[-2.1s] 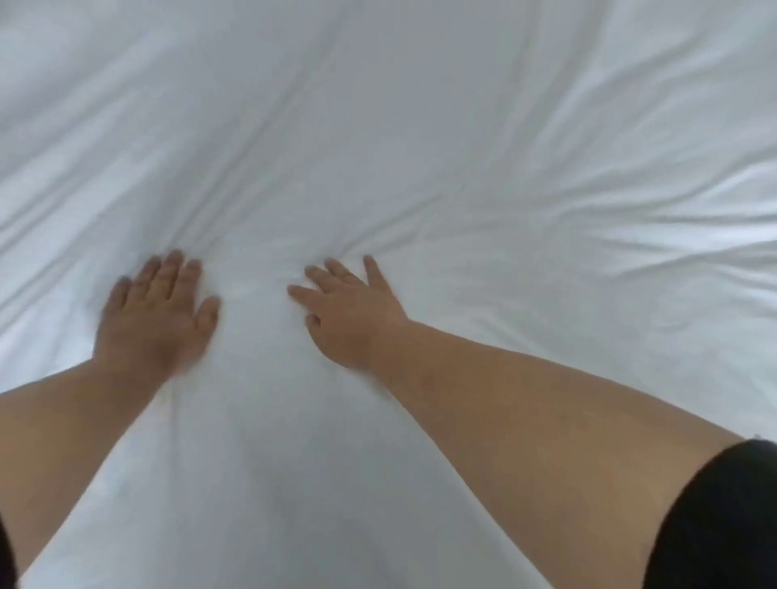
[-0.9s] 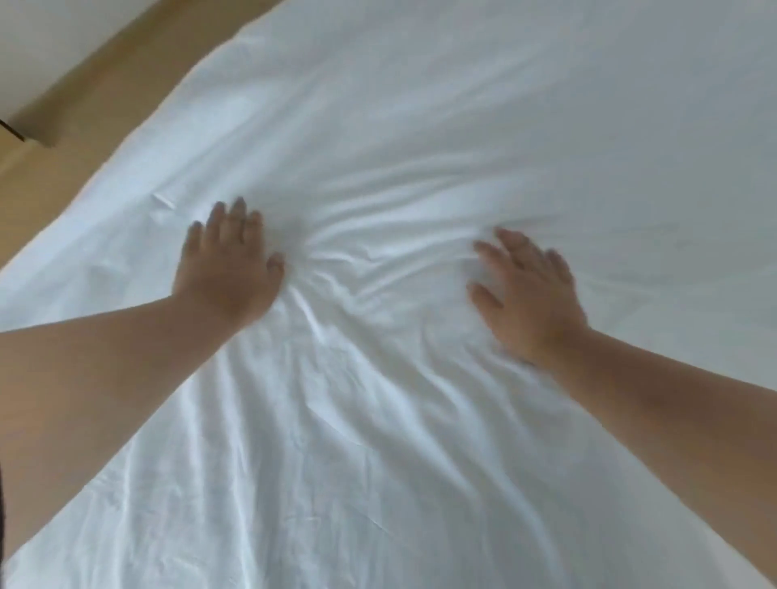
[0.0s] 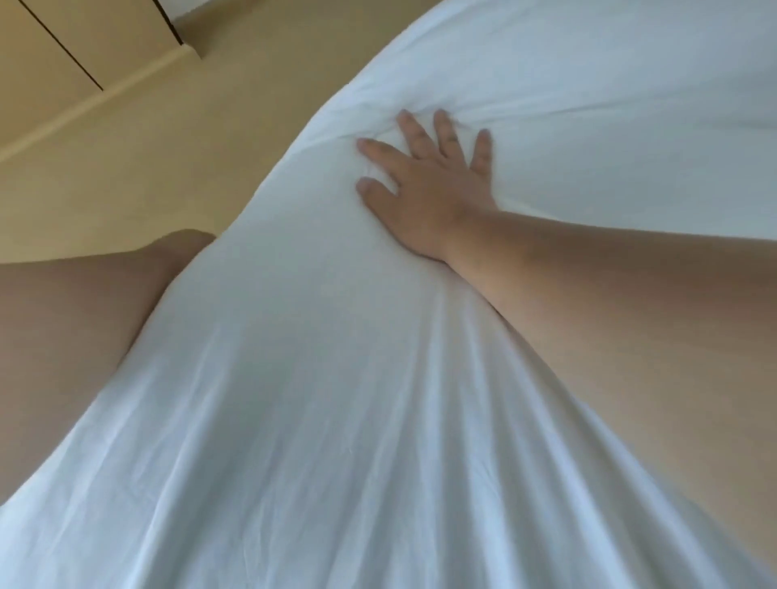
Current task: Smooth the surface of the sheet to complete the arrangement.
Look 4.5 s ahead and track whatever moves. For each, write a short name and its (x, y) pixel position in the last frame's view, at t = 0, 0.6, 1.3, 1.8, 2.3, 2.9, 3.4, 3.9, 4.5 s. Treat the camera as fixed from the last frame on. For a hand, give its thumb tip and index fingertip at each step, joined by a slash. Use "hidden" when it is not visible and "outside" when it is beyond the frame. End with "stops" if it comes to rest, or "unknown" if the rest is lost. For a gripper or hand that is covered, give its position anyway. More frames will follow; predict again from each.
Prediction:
white bed sheet: (571, 170) (601, 115) hidden hidden hidden hidden outside (198, 426) (120, 490)
left hand: (210, 242)/(200, 254) (145, 261)/(132, 239) outside unknown
right hand: (364, 180)/(364, 141) (376, 189)/(376, 152) outside unknown

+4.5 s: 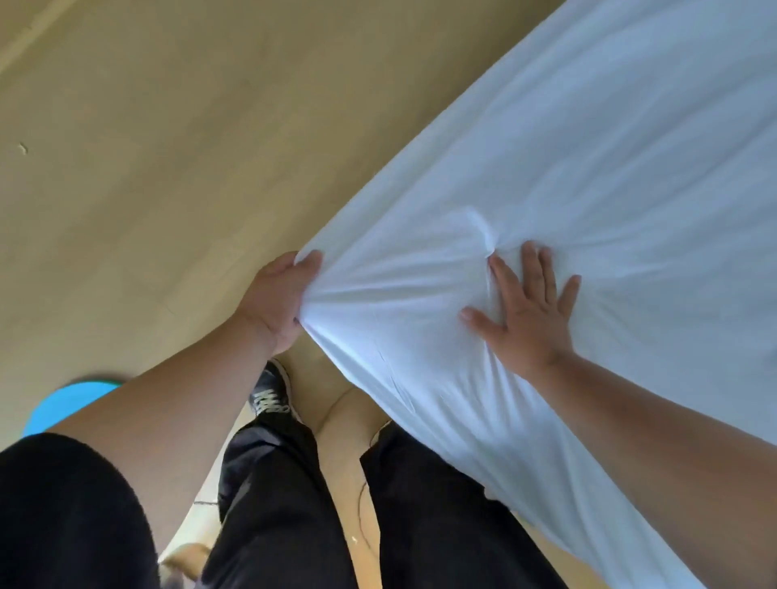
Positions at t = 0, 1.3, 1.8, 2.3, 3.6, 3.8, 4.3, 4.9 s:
white bed sheet: (631, 267) outside outside outside outside outside outside outside
left hand: (323, 256)/(336, 261) (212, 210)/(221, 217) outside unknown
right hand: (467, 308)/(495, 254) (541, 241)/(553, 204) outside outside outside outside outside outside

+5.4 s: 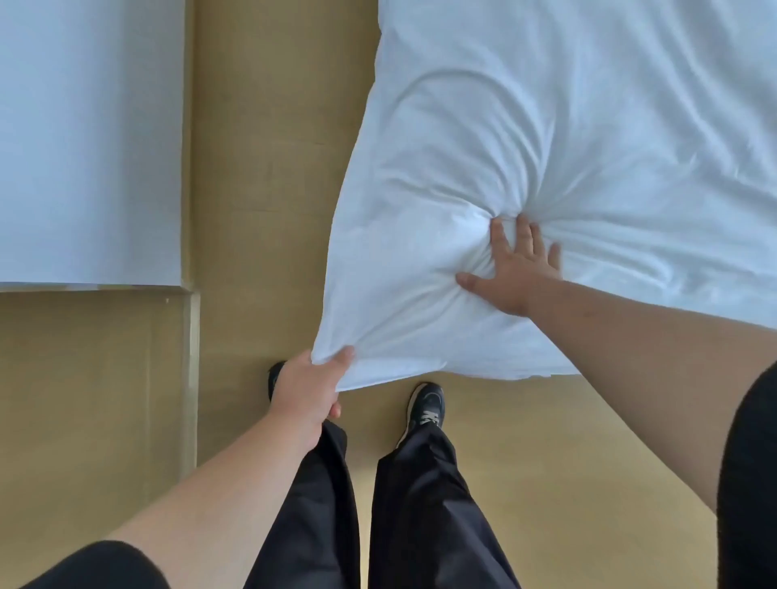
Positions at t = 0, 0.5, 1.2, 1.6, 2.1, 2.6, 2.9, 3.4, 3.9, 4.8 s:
white bed sheet: (595, 164) (577, 198) (607, 173) (631, 7) stops
left hand: (349, 346)/(345, 355) (314, 390)/(302, 405) (307, 396)/(295, 392) (412, 342)/(409, 316) (113, 390)/(137, 357) unknown
right hand: (456, 274)/(497, 220) (442, 289)/(486, 235) (450, 324)/(498, 229) (449, 320)/(493, 228) (531, 304)/(547, 284) outside outside outside outside outside

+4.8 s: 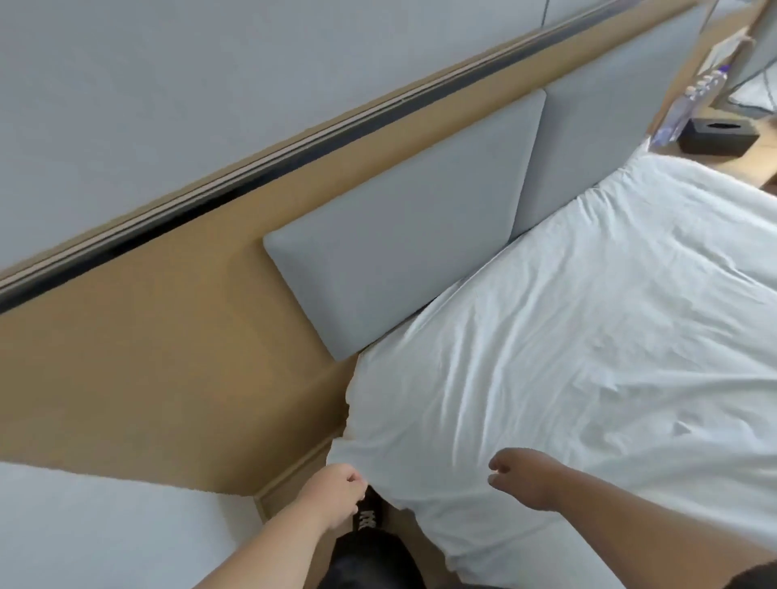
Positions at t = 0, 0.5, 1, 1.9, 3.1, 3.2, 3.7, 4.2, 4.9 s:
white bed sheet: (607, 376) (607, 376) (481, 383) (474, 376) (479, 376) (485, 375) (505, 394) (479, 399) (469, 395)
left hand: (360, 479)/(365, 490) (364, 393)/(359, 385) (357, 384)/(353, 393) (366, 414)/(352, 395) (363, 374)/(355, 384) (358, 371)/(353, 383) (341, 375)/(342, 385) (343, 416)/(342, 412) (307, 410)/(300, 407)
right hand: (490, 474)/(492, 462) (424, 416)/(441, 388) (418, 426)/(435, 393) (414, 427)/(436, 394) (420, 429)/(434, 394) (419, 429)/(436, 397) (434, 435)/(444, 408) (426, 461)/(449, 411) (420, 438)/(440, 409)

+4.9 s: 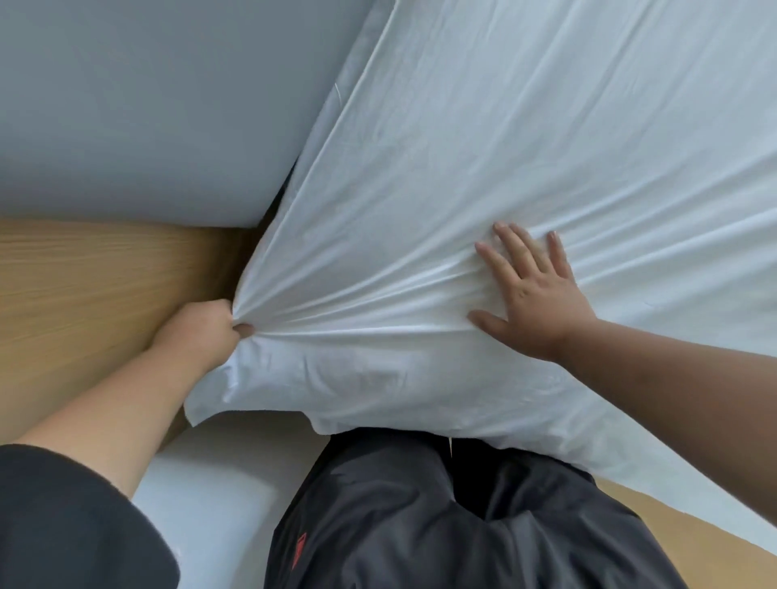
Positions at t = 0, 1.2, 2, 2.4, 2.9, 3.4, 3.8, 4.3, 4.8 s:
white bed sheet: (534, 194) (754, 225) outside outside outside outside outside outside outside
left hand: (251, 322)/(236, 324) (663, 352)/(704, 313) outside outside outside outside (637, 26)/outside (775, 213)/(729, 176) (742, 292)/(736, 228)
right hand: (471, 310)/(483, 240) (699, 329)/(754, 292) outside outside (775, 225)/outside outside outside outside outside

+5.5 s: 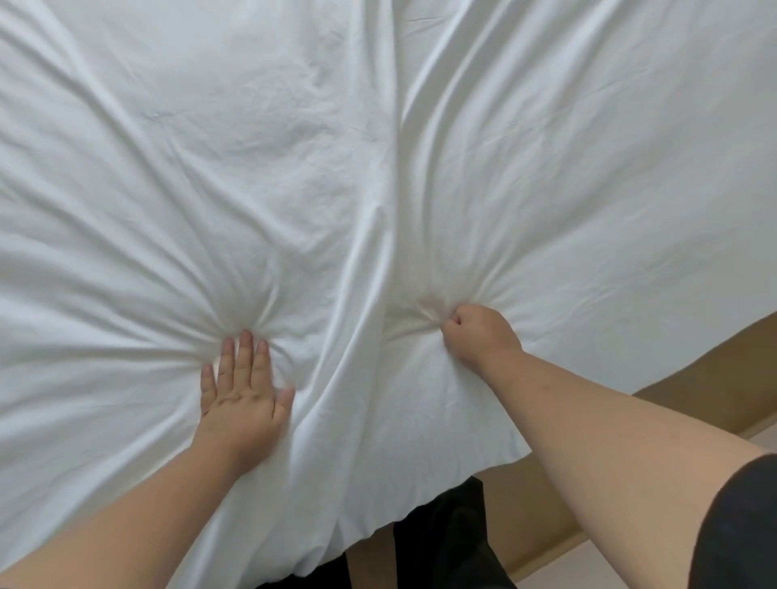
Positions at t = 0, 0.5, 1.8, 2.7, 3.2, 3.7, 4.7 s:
white bed sheet: (376, 231) (430, 250) (432, 358) (449, 348) (489, 348) (526, 355) (498, 317)
left hand: (286, 381)/(254, 339) (330, 352)/(321, 376) (322, 365)/(314, 388) (402, 373)/(396, 376) (515, 469)/(540, 430) (555, 476)/(565, 480) (623, 531)/(633, 524)
right hand: (457, 323)/(460, 337) (556, 416)/(555, 430) (537, 521)/(526, 526) (561, 549)/(549, 553) (577, 566)/(561, 552) outside (601, 417)/(608, 444)

